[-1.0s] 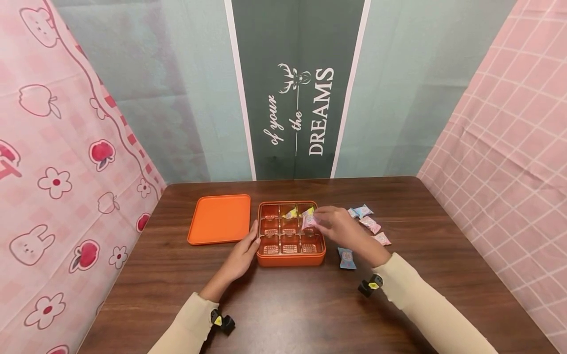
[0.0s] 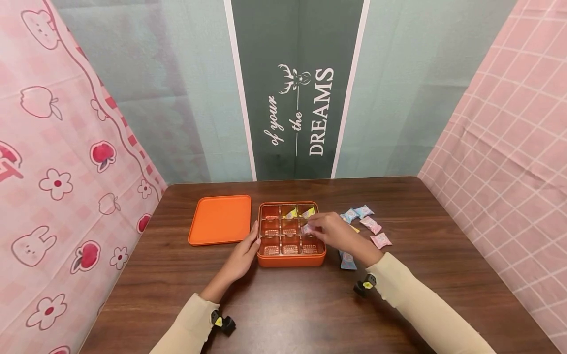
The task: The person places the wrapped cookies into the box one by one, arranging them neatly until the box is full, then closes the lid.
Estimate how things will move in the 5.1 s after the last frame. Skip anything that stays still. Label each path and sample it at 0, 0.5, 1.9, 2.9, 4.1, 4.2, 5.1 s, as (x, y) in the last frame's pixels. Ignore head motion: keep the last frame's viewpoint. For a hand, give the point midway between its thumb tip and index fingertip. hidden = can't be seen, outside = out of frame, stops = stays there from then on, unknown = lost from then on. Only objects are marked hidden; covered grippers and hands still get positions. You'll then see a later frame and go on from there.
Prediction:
right hand: (315, 231) (315, 232) (316, 231) (336, 233) (356, 255) (357, 256) (353, 260)

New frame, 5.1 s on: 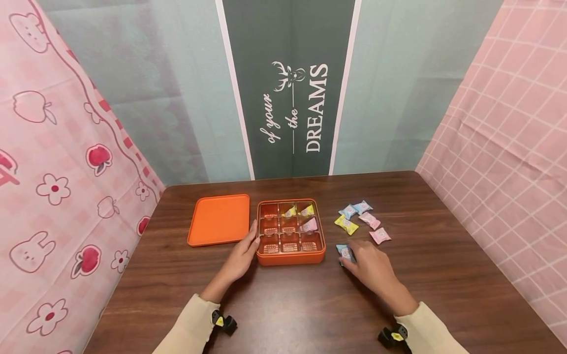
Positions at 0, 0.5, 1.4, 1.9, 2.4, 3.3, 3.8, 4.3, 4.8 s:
blue wrapped cookie: (345, 253) (343, 252) (347, 253) (347, 251) (344, 245) (337, 239) (328, 238) (322, 240) (317, 239)
right hand: (352, 256) (353, 255) (362, 257) (362, 254) (359, 248) (351, 241) (343, 239) (336, 240) (330, 239)

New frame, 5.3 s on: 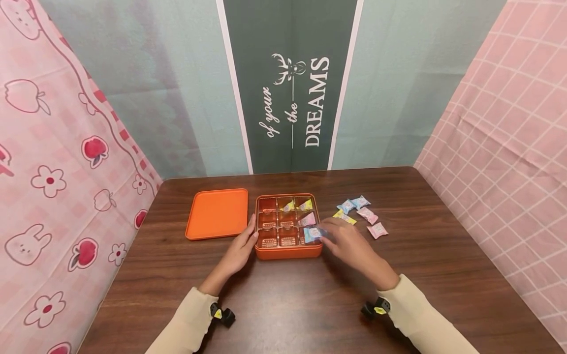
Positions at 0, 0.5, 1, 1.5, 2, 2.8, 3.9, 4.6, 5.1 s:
right hand: (325, 234) (322, 235) (318, 236) (315, 239) (316, 239) (318, 237) (337, 227) (352, 224) (351, 228)

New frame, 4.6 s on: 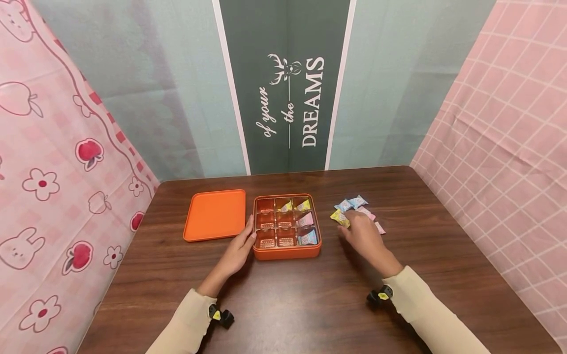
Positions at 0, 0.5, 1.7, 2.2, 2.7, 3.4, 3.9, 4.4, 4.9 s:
yellow wrapped cookie: (341, 218) (340, 218) (339, 218) (339, 217) (339, 217) (338, 219) (335, 219) (332, 214) (329, 208)
right hand: (349, 223) (348, 227) (351, 230) (350, 230) (351, 227) (351, 227) (348, 224) (345, 219) (341, 214)

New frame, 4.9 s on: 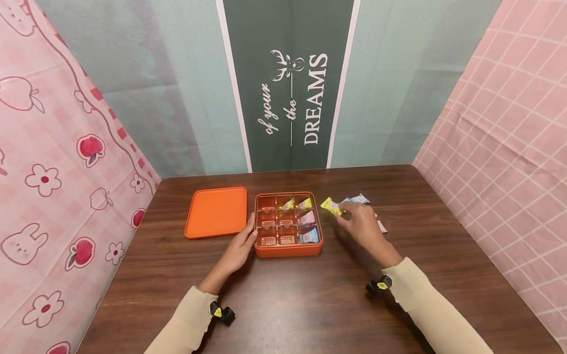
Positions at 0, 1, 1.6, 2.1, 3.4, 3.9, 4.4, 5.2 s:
yellow wrapped cookie: (331, 206) (313, 200) (302, 198) (296, 197) (274, 200) (269, 201) (268, 201) (267, 205)
right hand: (343, 212) (325, 204) (314, 202) (305, 200) (282, 200) (276, 199) (273, 201) (271, 205)

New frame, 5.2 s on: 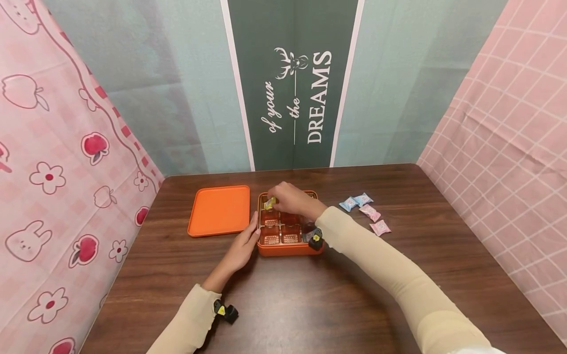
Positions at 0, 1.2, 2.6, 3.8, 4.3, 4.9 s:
right hand: (274, 204) (276, 204) (302, 205) (325, 206) (335, 207) (347, 207)

